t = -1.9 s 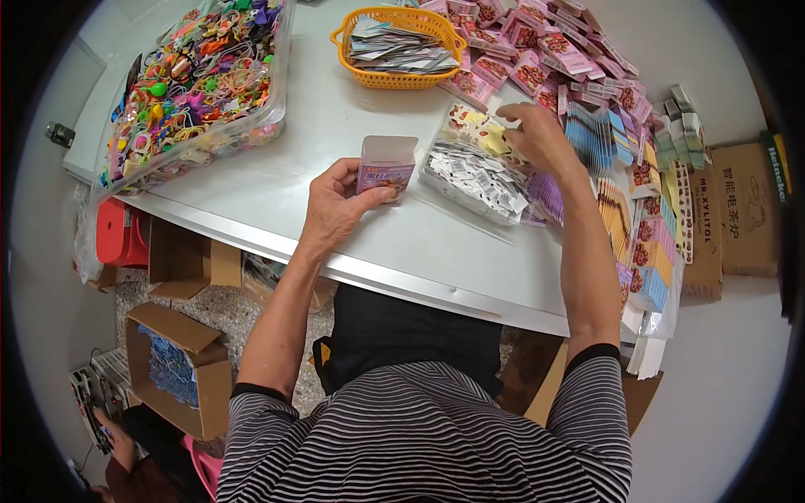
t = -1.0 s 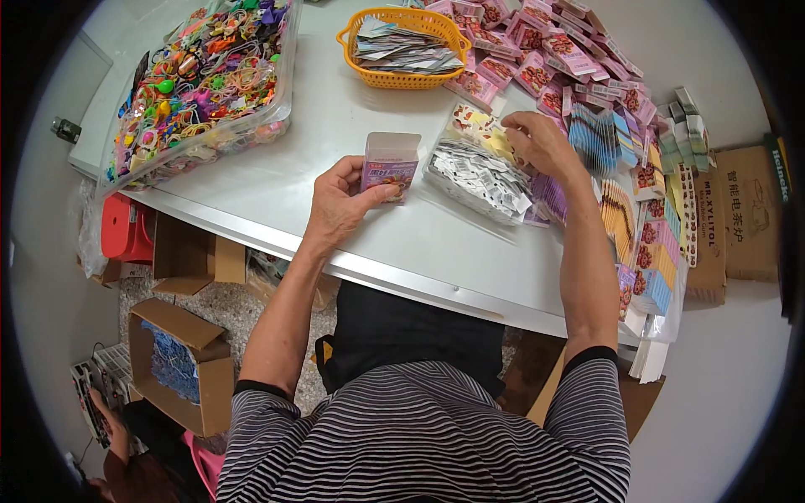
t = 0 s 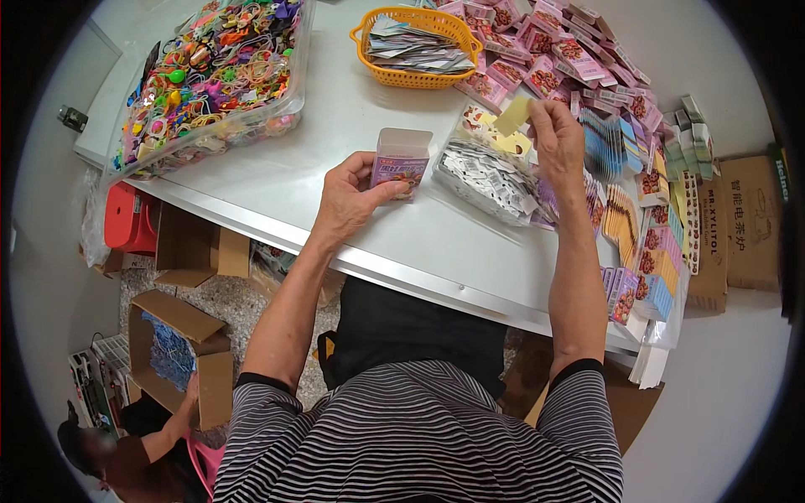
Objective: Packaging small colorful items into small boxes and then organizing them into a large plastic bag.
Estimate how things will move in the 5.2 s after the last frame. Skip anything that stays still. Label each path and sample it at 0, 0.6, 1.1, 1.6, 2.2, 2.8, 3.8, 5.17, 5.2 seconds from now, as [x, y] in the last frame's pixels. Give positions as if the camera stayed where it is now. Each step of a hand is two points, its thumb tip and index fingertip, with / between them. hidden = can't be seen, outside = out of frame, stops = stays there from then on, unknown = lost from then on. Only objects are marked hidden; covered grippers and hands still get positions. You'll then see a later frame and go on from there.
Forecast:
small purple box: [400, 163] [388, 149] [388, 149] [388, 146] [373, 173] [434, 228] [451, 247] stops
yellow sticker card: [512, 116] [477, 144] [566, 125] [555, 148] [511, 190] hidden hidden hidden hidden
left hand: [401, 184]/[394, 163] [411, 193]/[377, 139] [483, 170]/[483, 154] [395, 140]/[352, 129] [398, 192]/[355, 134] [455, 251]/[434, 188] [431, 239]/[441, 232] [442, 255]/[452, 236] [443, 254]/[453, 236]
right hand: [526, 106]/[523, 113] [501, 129]/[485, 141] [581, 129]/[571, 128] [575, 154]/[568, 152] [529, 192]/[521, 190] [481, 241]/[477, 222] [479, 254]/[465, 235] [465, 260]/[467, 244] [466, 260]/[467, 245]

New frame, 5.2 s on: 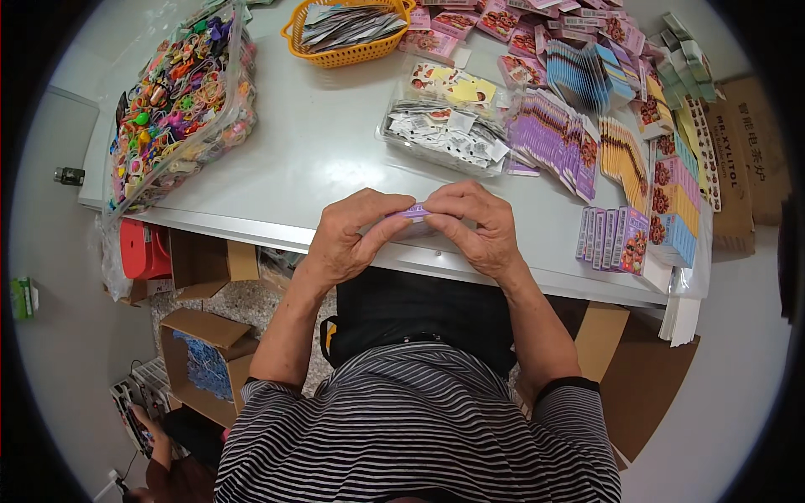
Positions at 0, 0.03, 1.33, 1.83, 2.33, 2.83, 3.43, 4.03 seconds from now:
small purple box: [414, 216] [413, 217] [462, 216] [637, 238] [626, 262] hidden hidden hidden
row of purple boxes: [613, 239] [613, 239] [613, 239] [613, 239] [620, 248] [573, 249] [570, 241] [572, 250]
left hand: [403, 223]/[411, 201] [403, 222]/[411, 201] [442, 214]/[440, 186] [601, 224]/[568, 211] [639, 243]/[611, 222] [536, 293]/[574, 182] [539, 286]/[561, 175] [537, 287]/[566, 183]
right hand: [430, 224]/[426, 207] [430, 224]/[426, 207] [452, 261]/[485, 228] [620, 247]/[640, 242] [648, 237]/[621, 229] [533, 293]/[592, 221] [578, 290]/[588, 213] [600, 277]/[598, 210]

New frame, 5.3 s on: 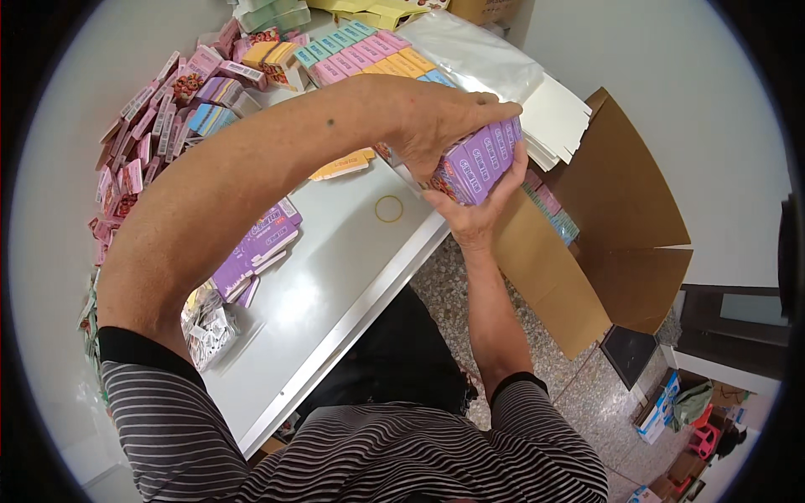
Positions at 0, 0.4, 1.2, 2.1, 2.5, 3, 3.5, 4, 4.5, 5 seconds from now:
row of purple boxes: [481, 161] [473, 164] [457, 159] [459, 144] [446, 145] [449, 146] [438, 144] stops
left hand: [427, 182]/[520, 112] [418, 182]/[510, 127] [421, 181]/[485, 109] [449, 149]/[454, 118] [442, 141]/[445, 108] [441, 139]/[448, 114] [424, 90]/[388, 48] [382, 76]/[365, 49] [357, 59]/[337, 38] [356, 60]/[336, 37]
right hand: [425, 195]/[518, 138] [416, 196]/[512, 147] [422, 191]/[493, 134] [442, 187]/[486, 130] [484, 122]/[477, 113] [455, 82]/[448, 81] [414, 45]/[425, 27] [384, 78]/[401, 43] [418, 42]/[417, 22] [465, 61]/[469, 52]

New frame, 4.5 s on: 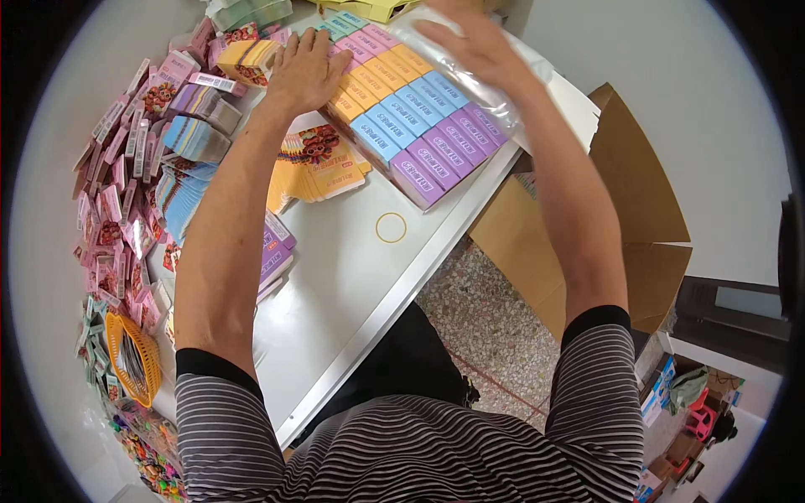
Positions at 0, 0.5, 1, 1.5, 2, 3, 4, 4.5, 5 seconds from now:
large clear plastic bag: [484, 73] [473, 60] [476, 53] outside [432, 291] hidden [285, 294] [287, 326] [296, 322]
clear tub of stickers and sachets: [188, 320] [188, 320] [188, 320] [188, 320] [188, 320] [188, 320] [190, 341] [125, 349] [129, 379]
left hand: [348, 56]/[325, 32] [347, 56]/[323, 31] [351, 56]/[325, 30] [339, 14]/[337, 23] [285, 206]/[339, 170] unknown
right hand: [419, 37]/[416, 14] [469, 56]/[473, 45] [496, 4]/[499, 3] unknown

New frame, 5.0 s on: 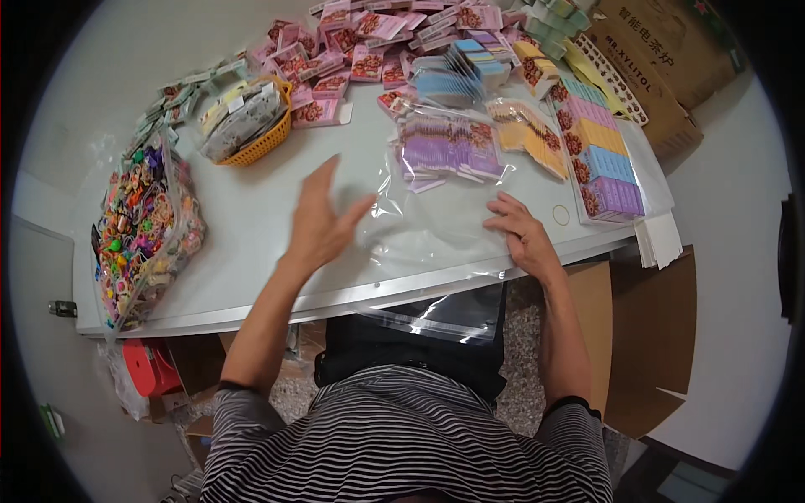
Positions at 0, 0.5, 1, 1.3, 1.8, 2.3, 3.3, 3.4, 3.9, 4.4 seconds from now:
large clear plastic bag: [440, 226] [417, 221] [384, 204] [387, 206] [392, 207] [394, 196] [396, 187] [403, 181] [416, 183] [416, 182]
left hand: [358, 190]/[327, 153] [375, 149]/[371, 152] [368, 267]/[370, 228] [364, 261]/[368, 249] [370, 243]/[368, 238] [387, 246]/[389, 237] [421, 273]/[422, 271] [418, 269]/[419, 268] [424, 271]/[427, 269] [423, 228]/[423, 221]
right hand: [504, 236]/[490, 220] [491, 173]/[508, 156] [414, 319]/[407, 307] [418, 318]/[413, 305] [404, 311]/[398, 292] [385, 272]/[379, 241] [345, 153]/[358, 105] [350, 143]/[366, 96] [367, 138]/[388, 98] [397, 152]/[412, 140]

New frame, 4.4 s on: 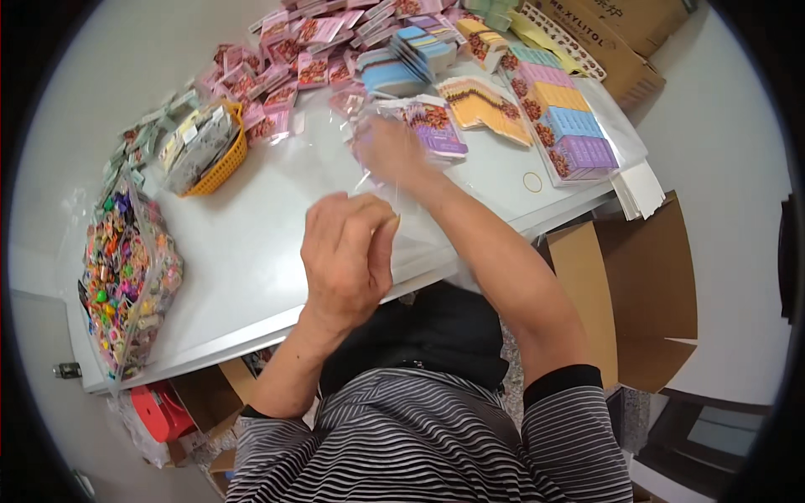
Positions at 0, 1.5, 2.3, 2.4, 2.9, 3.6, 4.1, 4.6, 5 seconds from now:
row of purple boxes: [584, 157] [584, 157] [577, 166] [575, 167] [576, 167] [595, 336] [560, 426] stops
tray of multicolored boxes: [557, 104] [557, 104] [561, 109] [559, 110] [558, 107] [605, 217] [576, 323] [550, 334] [545, 331]
large clear plastic bag: [377, 176] [366, 214] [365, 203] [365, 203] [365, 203] [365, 203] [365, 203] [373, 220] [374, 222]
left hand: [384, 220]/[381, 211] [312, 208]/[312, 196] [561, 100]/[533, 110] [567, 106]/[541, 112] [559, 114]/[541, 113] [601, 257]/[566, 215] [483, 347]/[480, 306] [397, 274]/[396, 255] [393, 266]/[386, 249]
right hand: [354, 149]/[368, 135] [501, 247]/[496, 227] [610, 124]/[578, 135] [605, 120]/[576, 132] [594, 109]/[576, 114] [655, 240]/[622, 216] [622, 341]/[593, 297] [609, 344]/[575, 306] [606, 345]/[572, 300]

